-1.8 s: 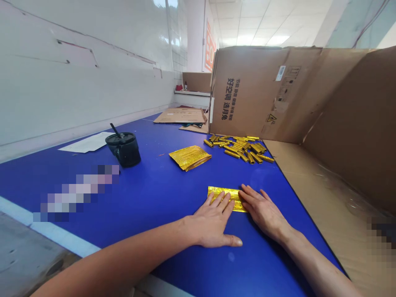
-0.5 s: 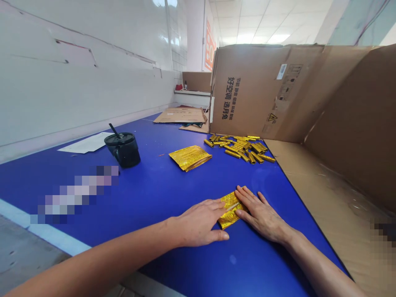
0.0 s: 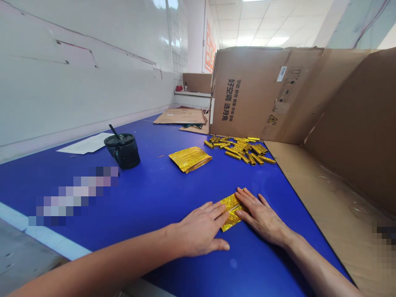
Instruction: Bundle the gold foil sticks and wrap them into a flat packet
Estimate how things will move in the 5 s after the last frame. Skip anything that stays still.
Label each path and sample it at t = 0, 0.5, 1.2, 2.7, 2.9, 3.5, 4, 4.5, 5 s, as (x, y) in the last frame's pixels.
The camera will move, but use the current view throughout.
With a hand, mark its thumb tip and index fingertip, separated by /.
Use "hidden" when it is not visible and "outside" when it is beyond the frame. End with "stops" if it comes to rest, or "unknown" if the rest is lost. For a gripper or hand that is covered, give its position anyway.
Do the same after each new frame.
folded gold foil sheet: (229, 212) (240, 224) (239, 224) (240, 222) (239, 222) (241, 219) stops
left hand: (230, 250)/(230, 214) (258, 289)/(242, 239) (258, 287)/(249, 231) (259, 282)/(246, 229) (257, 283)/(252, 234) (258, 285)/(250, 235) stops

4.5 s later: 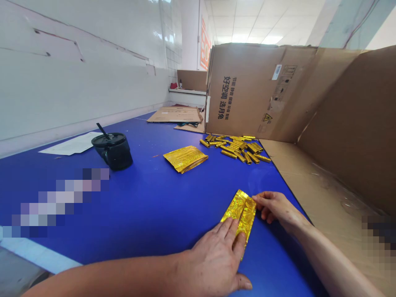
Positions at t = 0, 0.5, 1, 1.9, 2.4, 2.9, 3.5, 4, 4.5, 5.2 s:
right hand: (251, 197)/(255, 202) (251, 201)/(250, 198) (250, 200)/(256, 208) (250, 201)/(255, 211) (253, 203)/(258, 213) (255, 206)/(258, 212) (255, 204)/(258, 213) (257, 201)/(258, 212) (231, 223)/(229, 200) unknown

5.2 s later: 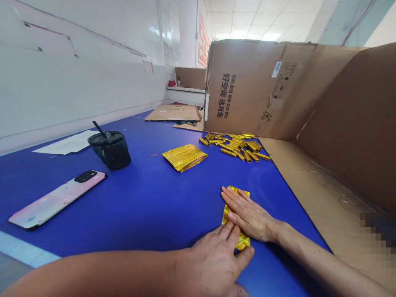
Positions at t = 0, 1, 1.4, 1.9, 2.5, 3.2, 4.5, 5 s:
left hand: outside/(252, 245) outside/(243, 245) (240, 287)/(241, 249) (241, 295)/(238, 257) outside/(243, 226) outside/(245, 233) outside/(251, 254) outside/(250, 251)

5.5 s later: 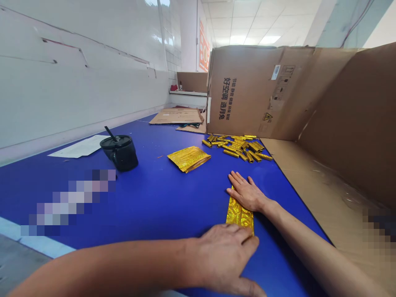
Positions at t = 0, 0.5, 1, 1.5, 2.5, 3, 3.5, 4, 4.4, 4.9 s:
folded gold foil sheet: (241, 212) (241, 210) (240, 208) (241, 212) (243, 211) (242, 211) (241, 207) (242, 203) stops
left hand: outside/(259, 243) (258, 284)/(263, 242) (267, 289)/(265, 238) (265, 269)/(264, 237) (235, 220)/(246, 218) (243, 232)/(245, 218) (247, 249)/(244, 220) (242, 216)/(239, 220) (242, 217)/(242, 215) (239, 216)/(233, 216)

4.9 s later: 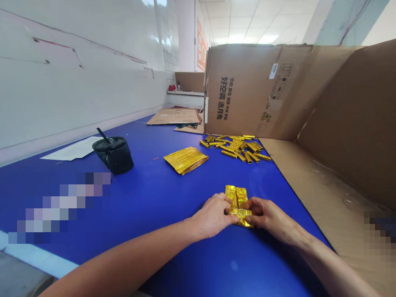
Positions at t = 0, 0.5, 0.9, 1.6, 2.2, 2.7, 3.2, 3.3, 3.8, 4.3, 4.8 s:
folded gold foil sheet: (238, 206) (239, 206) (239, 206) (239, 207) (244, 211) (246, 208) (246, 209) (246, 209) (248, 212) (245, 214) (241, 218)
left hand: (237, 219)/(230, 220) (237, 218)/(226, 219) (236, 219)/(224, 220) (235, 220)/(225, 209) (228, 233)/(228, 230) (225, 223)/(226, 213) (234, 228)/(227, 216) (235, 227)/(228, 214) (237, 226)/(228, 211) (239, 227)/(233, 206) (235, 224)/(236, 203)
right hand: (247, 219)/(246, 213) (249, 220)/(247, 217) (250, 220)/(246, 215) (250, 221)/(251, 224) (250, 225)/(253, 234) (240, 238)/(233, 229) (234, 257)/(235, 237) (233, 257)/(234, 238) (249, 286)/(238, 248) (250, 215)/(242, 219) (247, 232)/(235, 222)

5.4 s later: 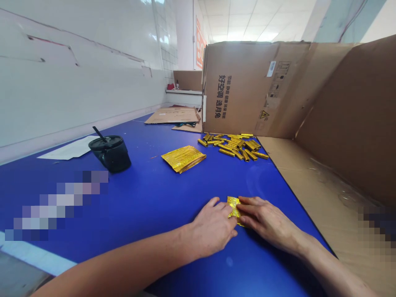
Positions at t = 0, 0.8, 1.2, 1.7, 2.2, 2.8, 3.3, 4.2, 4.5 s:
folded gold foil sheet: (235, 211) (241, 234) (242, 234) (241, 235) (240, 235) (239, 235) (239, 235) (229, 217) (227, 216)
left hand: (237, 232)/(233, 223) (232, 226)/(231, 216) (231, 224)/(236, 209) (229, 224)/(231, 220) (227, 226)/(229, 222) (223, 233)/(231, 217) (221, 235)/(230, 217) (221, 218)/(230, 211) (222, 219)/(228, 213)
right hand: (242, 217)/(235, 213) (244, 212)/(238, 213) (246, 214)/(241, 216) (248, 214)/(243, 219) (242, 216)/(231, 208) (241, 219)/(233, 219) (237, 218)/(226, 213) (240, 227)/(233, 200) (228, 227)/(224, 198)

